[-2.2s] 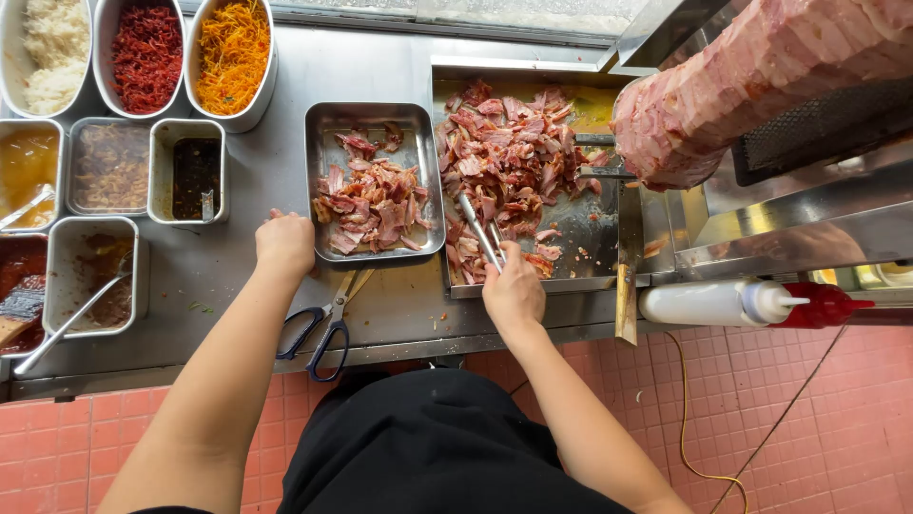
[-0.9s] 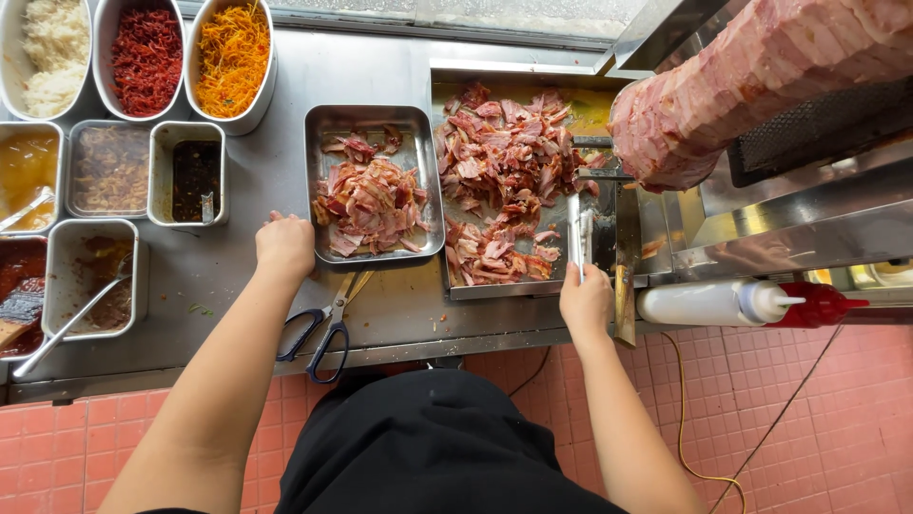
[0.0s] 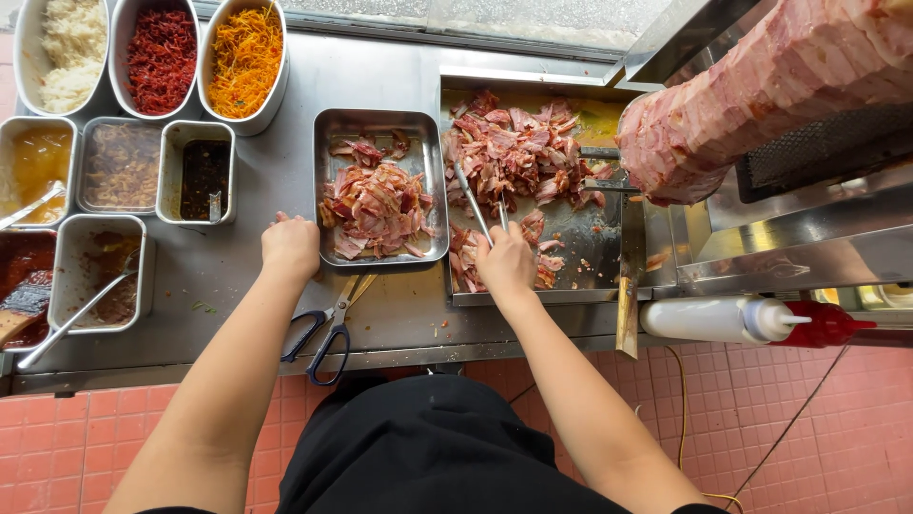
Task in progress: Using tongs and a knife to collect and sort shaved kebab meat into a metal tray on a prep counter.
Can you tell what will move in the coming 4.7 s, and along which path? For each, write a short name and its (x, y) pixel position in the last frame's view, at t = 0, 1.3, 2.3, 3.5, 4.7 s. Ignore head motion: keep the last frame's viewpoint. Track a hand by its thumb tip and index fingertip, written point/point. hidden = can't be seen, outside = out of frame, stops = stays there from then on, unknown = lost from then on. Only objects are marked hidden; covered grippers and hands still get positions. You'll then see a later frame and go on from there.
metal tongs: (484, 208) (396, 241) (391, 183) (558, 185) (516, 198)
right hand: (481, 236)/(491, 246) (417, 281)/(420, 246) (407, 220)/(420, 190) (560, 216)/(564, 232) (519, 229)/(534, 207)

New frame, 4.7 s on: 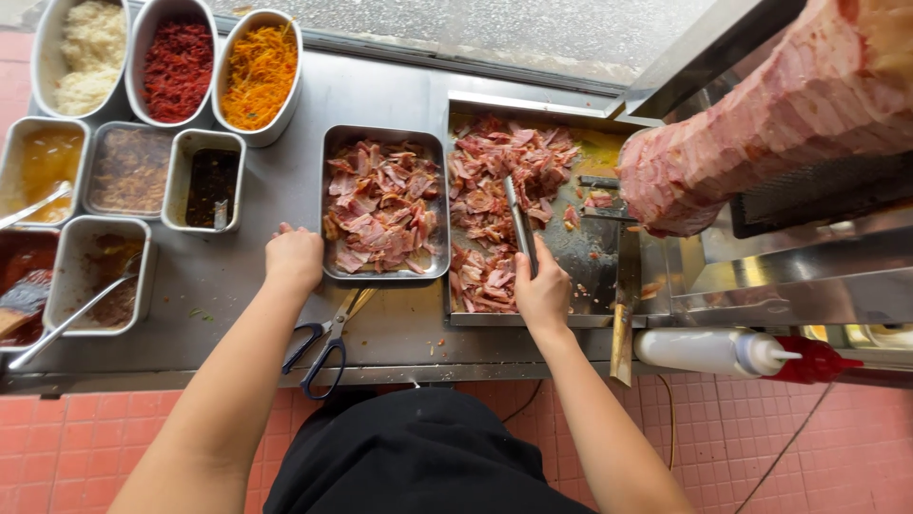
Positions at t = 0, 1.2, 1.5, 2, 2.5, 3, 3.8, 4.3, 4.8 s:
metal tongs: (519, 223) (507, 246) (568, 250) (507, 256) (519, 247) (532, 244) (393, 259) (479, 258) (614, 302)
right hand: (521, 253)/(536, 232) (509, 286)/(528, 266) (567, 279)/(574, 291) (505, 286)/(521, 292) (521, 276)/(537, 261) (535, 278)/(545, 263) (412, 302)/(424, 264) (488, 294)/(502, 266) (638, 321)/(642, 313)

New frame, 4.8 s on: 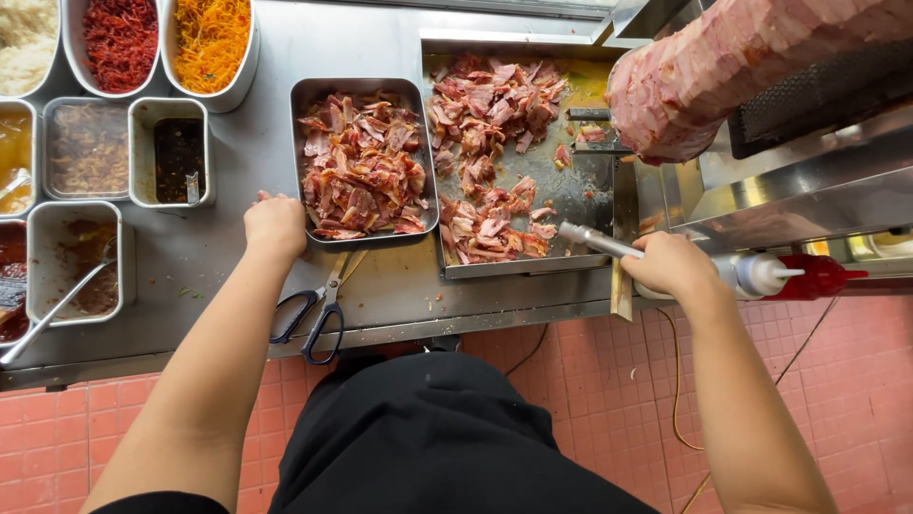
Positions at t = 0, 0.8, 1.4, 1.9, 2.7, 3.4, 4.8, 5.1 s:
metal tongs: (605, 243) (492, 241) (499, 238) (423, 232) (546, 237) (463, 224) (462, 206) (460, 201)
left hand: (292, 237)/(283, 209) (288, 232)/(279, 209) (284, 225)/(277, 207) (286, 225)/(276, 202) (288, 231)/(279, 208) (283, 236)/(275, 208) (282, 225)/(274, 201) (283, 221)/(275, 201)
right hand: (630, 259)/(634, 251) (527, 267)/(522, 251) (519, 260)/(512, 249) (447, 271)/(454, 230) (548, 272)/(559, 268) (475, 258)/(485, 265) (478, 245)/(485, 217) (471, 245)/(484, 216)

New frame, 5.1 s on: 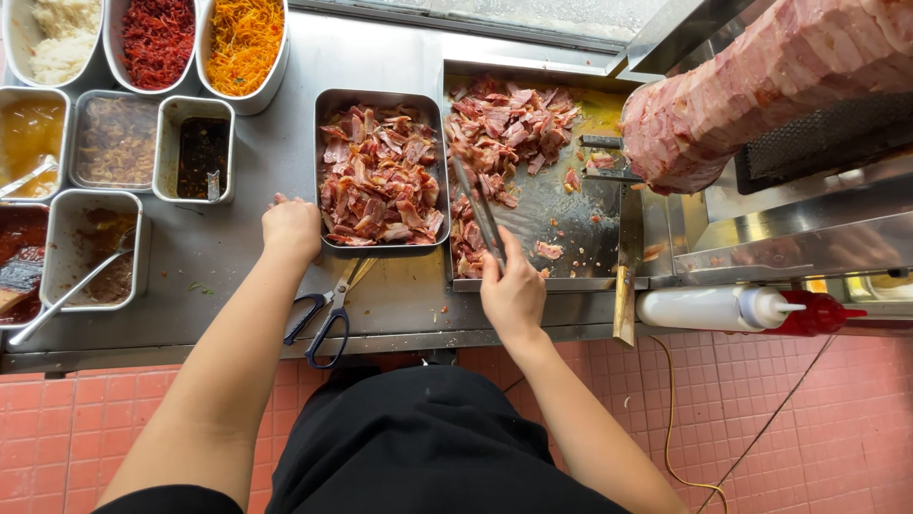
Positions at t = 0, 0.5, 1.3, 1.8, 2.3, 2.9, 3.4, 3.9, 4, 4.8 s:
metal tongs: (481, 213) (417, 204) (505, 209) (497, 215) (496, 214) (426, 214) (402, 237) (546, 233) (578, 229) (584, 269)
left hand: (300, 221)/(294, 201) (303, 222)/(299, 208) (299, 225)/(294, 203) (299, 236)/(293, 205) (299, 232)/(292, 206) (301, 239)/(291, 204) (301, 229)/(293, 204) (305, 244)/(298, 214) stops
right hand: (489, 256)/(502, 229) (435, 256)/(455, 219) (514, 247)/(532, 225) (497, 245)/(520, 226) (499, 245)/(512, 223) (440, 255)/(449, 222) (422, 270)/(423, 242) (579, 253)/(576, 232) (608, 247)/(604, 229) (630, 276)/(617, 265)

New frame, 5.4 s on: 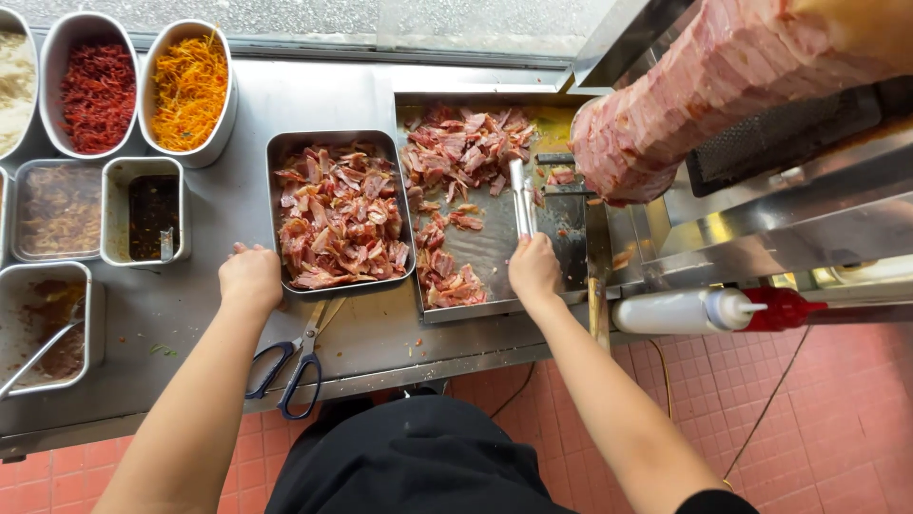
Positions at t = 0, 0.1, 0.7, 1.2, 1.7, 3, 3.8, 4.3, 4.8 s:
metal tongs: (522, 200) (512, 185) (477, 155) (482, 187) (369, 238) (426, 196) (428, 210) (369, 225) (413, 197)
right hand: (523, 233)/(529, 244) (512, 218)/(518, 229) (472, 184)/(496, 173) (478, 211)/(493, 196) (387, 279)/(407, 241) (424, 227)/(441, 219) (434, 244)/(452, 224) (385, 263)/(394, 229) (428, 237)/(444, 208)

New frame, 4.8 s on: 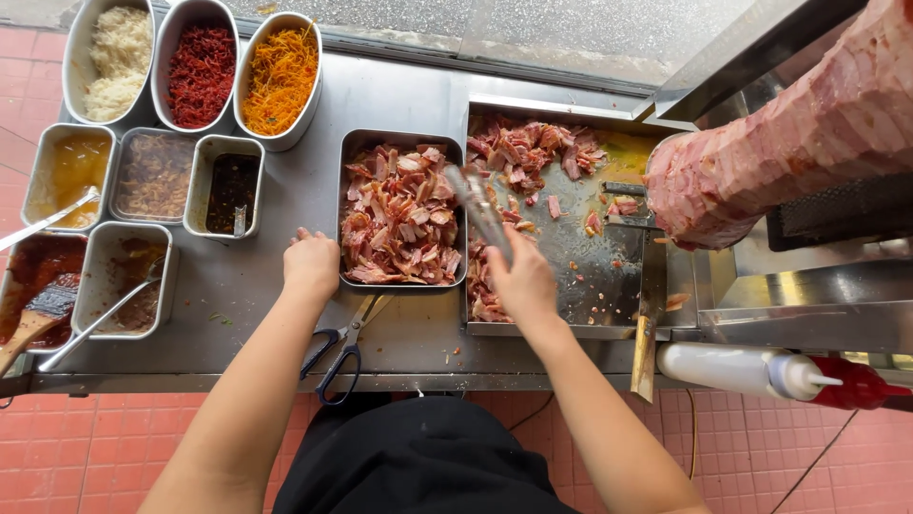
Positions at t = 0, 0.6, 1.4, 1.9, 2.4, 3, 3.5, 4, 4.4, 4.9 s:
metal tongs: (479, 210) (513, 166) (512, 164) (509, 204) (426, 224) (590, 160) (540, 151) (578, 190) (513, 156) (508, 155)
right hand: (488, 252)/(507, 225) (508, 200)/(520, 206) (508, 192)/(523, 183) (508, 237)/(524, 224) (437, 268)/(462, 234) (565, 174)/(577, 185) (532, 185)/(553, 164) (555, 216)/(583, 213) (512, 193)/(529, 180) (514, 193)/(532, 166)

